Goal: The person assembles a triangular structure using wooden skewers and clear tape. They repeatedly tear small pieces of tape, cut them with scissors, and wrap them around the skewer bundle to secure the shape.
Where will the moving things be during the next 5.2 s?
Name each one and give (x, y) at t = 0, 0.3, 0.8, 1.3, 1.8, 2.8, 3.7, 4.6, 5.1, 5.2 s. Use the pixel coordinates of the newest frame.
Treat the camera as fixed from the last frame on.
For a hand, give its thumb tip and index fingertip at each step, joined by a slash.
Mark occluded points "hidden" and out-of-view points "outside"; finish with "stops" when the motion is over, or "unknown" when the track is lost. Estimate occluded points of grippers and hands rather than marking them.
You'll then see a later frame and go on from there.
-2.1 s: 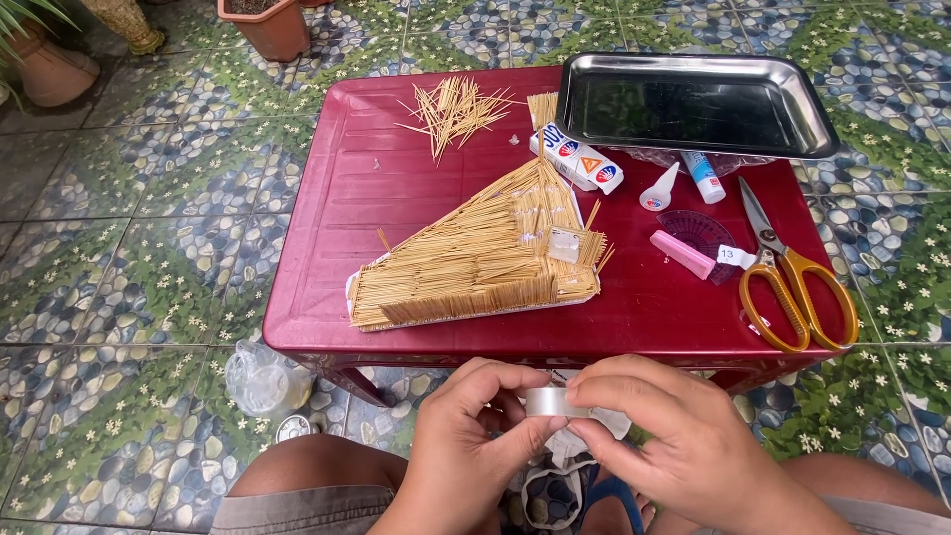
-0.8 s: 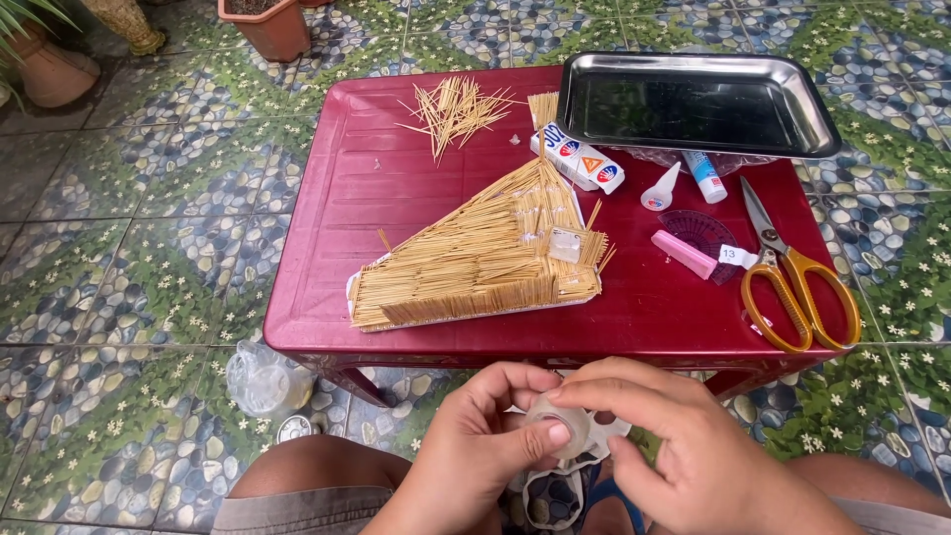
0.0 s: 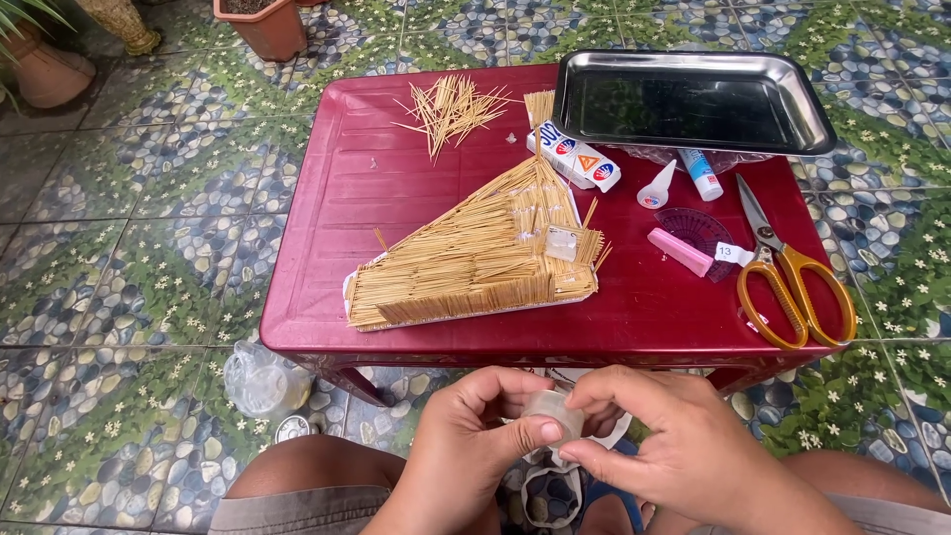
roll of clear tape: (553, 418) (557, 424) (554, 425) (551, 423) (551, 424) (554, 428) (555, 432) (553, 452) stops
left hand: (559, 429)/(550, 391) (566, 437)/(553, 397) (565, 437)/(553, 400) (562, 435)/(551, 403) (562, 436)/(554, 405) (564, 438)/(560, 408) (551, 422)/(558, 389) (560, 443)/(569, 420) stops
right hand: (569, 451)/(576, 411) (568, 460)/(583, 428) (566, 458)/(581, 428) (564, 446)/(589, 449) (564, 452)/(568, 441) (564, 457)/(580, 441) (589, 426)/(577, 412) (596, 445)/(597, 448) (586, 442)/(588, 446) (587, 444)/(590, 448)

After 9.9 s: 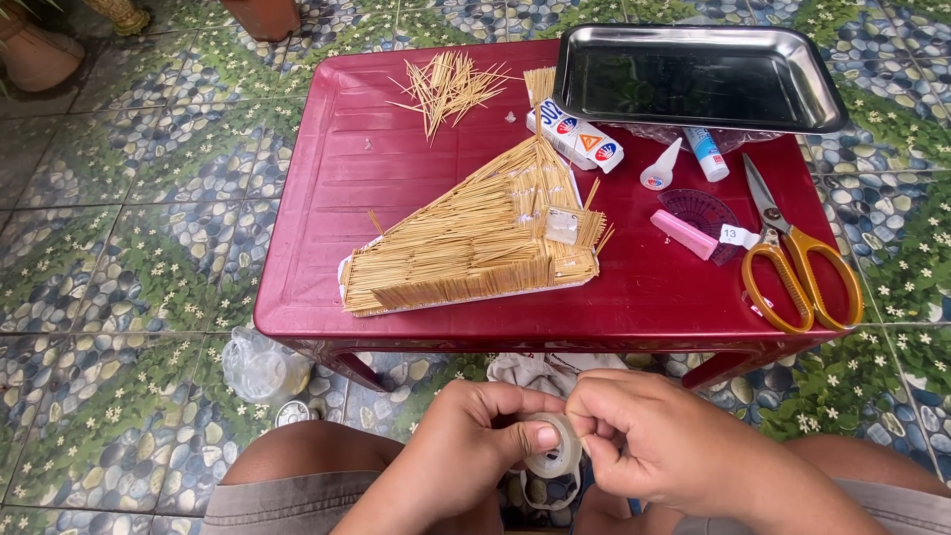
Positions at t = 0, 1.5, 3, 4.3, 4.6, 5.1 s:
roll of clear tape: (551, 444) (576, 396) (564, 398) (578, 396) (582, 396) (572, 391)
left hand: (559, 434)/(569, 416) (535, 368)/(547, 371) (530, 379)/(531, 397) (518, 377)/(524, 393) (521, 374)/(535, 378) (526, 381)/(521, 394)
right hand: (599, 438)/(601, 443) (581, 414)/(589, 403) (587, 402)/(585, 397) (604, 405)/(611, 399) (598, 410)/(608, 401) (585, 408)/(577, 380)

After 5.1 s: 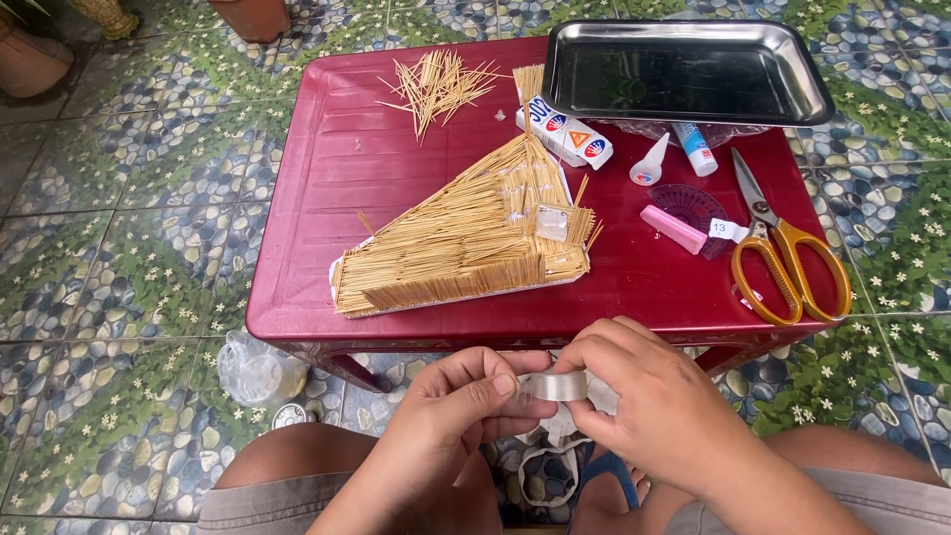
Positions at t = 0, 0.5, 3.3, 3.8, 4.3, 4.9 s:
roll of clear tape: (560, 386) (557, 381) (576, 398) (601, 428) (734, 313) (749, 290)
scissors with amber handles: (774, 238) (774, 238) (721, 482) (719, 420) (832, 312) (758, 269)
small piece of clear tape: hidden hidden hidden (546, 422) (542, 397) (536, 393)
left hand: (514, 378)/(509, 391) (504, 371)/(498, 386) (499, 387)/(498, 405) (522, 404)/(516, 422) (528, 380)/(524, 395) (522, 376)/(517, 393)
right hand: (574, 403)/(567, 375) (773, 270)/(814, 255) (733, 530)/(680, 516) (619, 435)/(643, 433) (721, 335)/(764, 336) (791, 305)/(813, 272)

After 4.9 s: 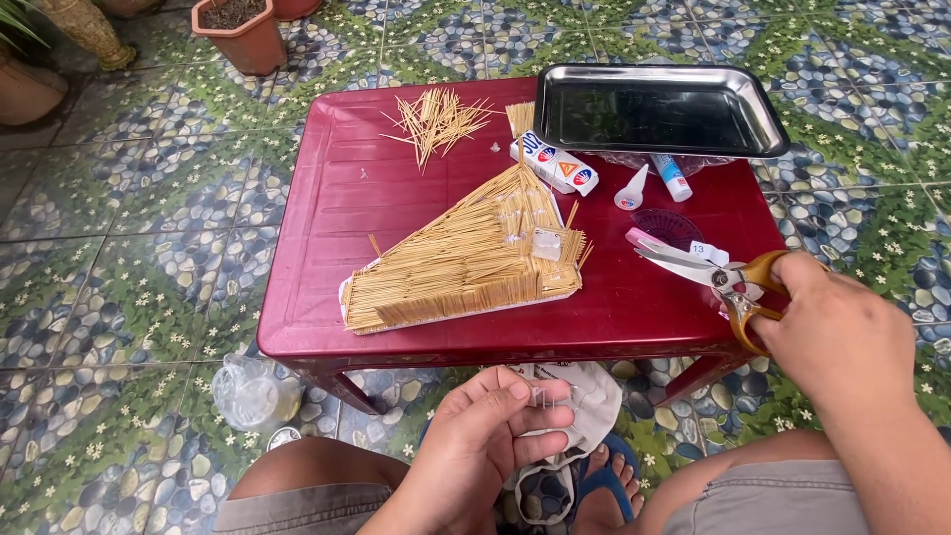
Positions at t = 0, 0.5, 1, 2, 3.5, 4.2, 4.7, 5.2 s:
scissors with amber handles: (733, 281) (705, 450) (581, 478) (578, 468) (579, 467) (636, 461) (682, 302) (641, 264)
small piece of clear tape: (541, 397) (534, 385) (524, 366) (537, 377) (540, 373) (526, 359) (532, 288) (524, 233)
left hand: (528, 381)/(524, 398) (520, 375)/(516, 390) (507, 362)/(518, 368) (522, 375)/(523, 385) (523, 374)/(520, 386) (493, 360)/(492, 374) (506, 286)/(503, 303) (494, 213)/(479, 232)
right hand: (764, 315)/(782, 286) (661, 467)/(655, 486) (573, 522)/(575, 515) (561, 514)/(569, 501) (560, 505)/(568, 504) (617, 485)/(619, 482) (683, 330)/(720, 349) (649, 300)/(676, 294)

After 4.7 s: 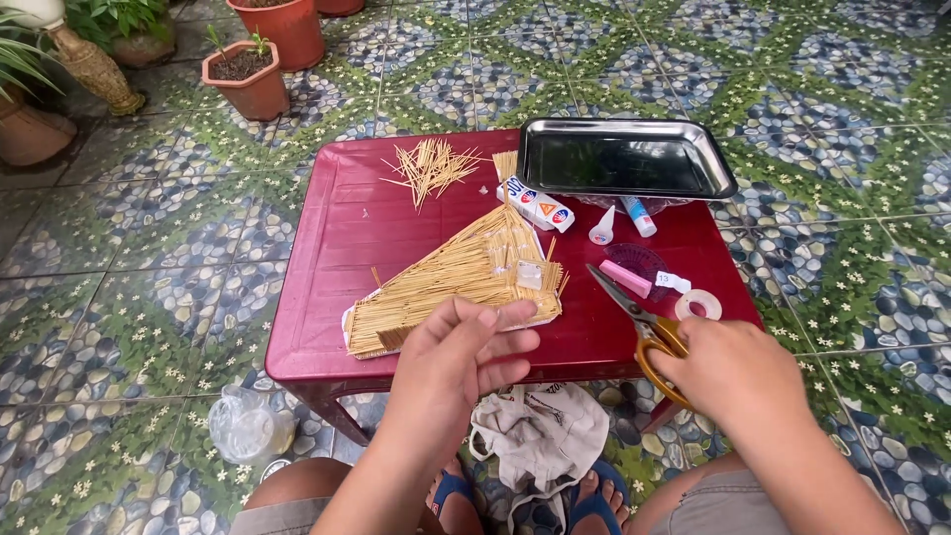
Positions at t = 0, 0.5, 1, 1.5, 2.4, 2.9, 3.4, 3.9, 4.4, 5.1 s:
scissors with amber handles: (648, 325) (612, 292) (556, 233) stops
small piece of clear tape: (513, 312) (505, 265) (510, 273) (521, 275) (527, 279) (558, 270) (579, 260) (554, 286) (535, 300) (531, 299)
left hand: (491, 310)/(489, 325) (480, 250)/(468, 265) (466, 256)/(514, 262) (480, 267)/(514, 275) (486, 271)/(496, 275) (492, 269)/(488, 279) (379, 249)/(386, 254) (464, 270)/(459, 272) (498, 288)/(517, 257) (507, 310)/(526, 265)
right hand: (650, 350)/(685, 367) (620, 324)/(645, 319) (528, 266)/(533, 248) (542, 270)/(546, 257) (546, 275)/(550, 268) (577, 253)/(583, 268) (593, 258)/(590, 264) (573, 290)/(569, 303) (550, 302)/(549, 311) (545, 303)/(546, 308)

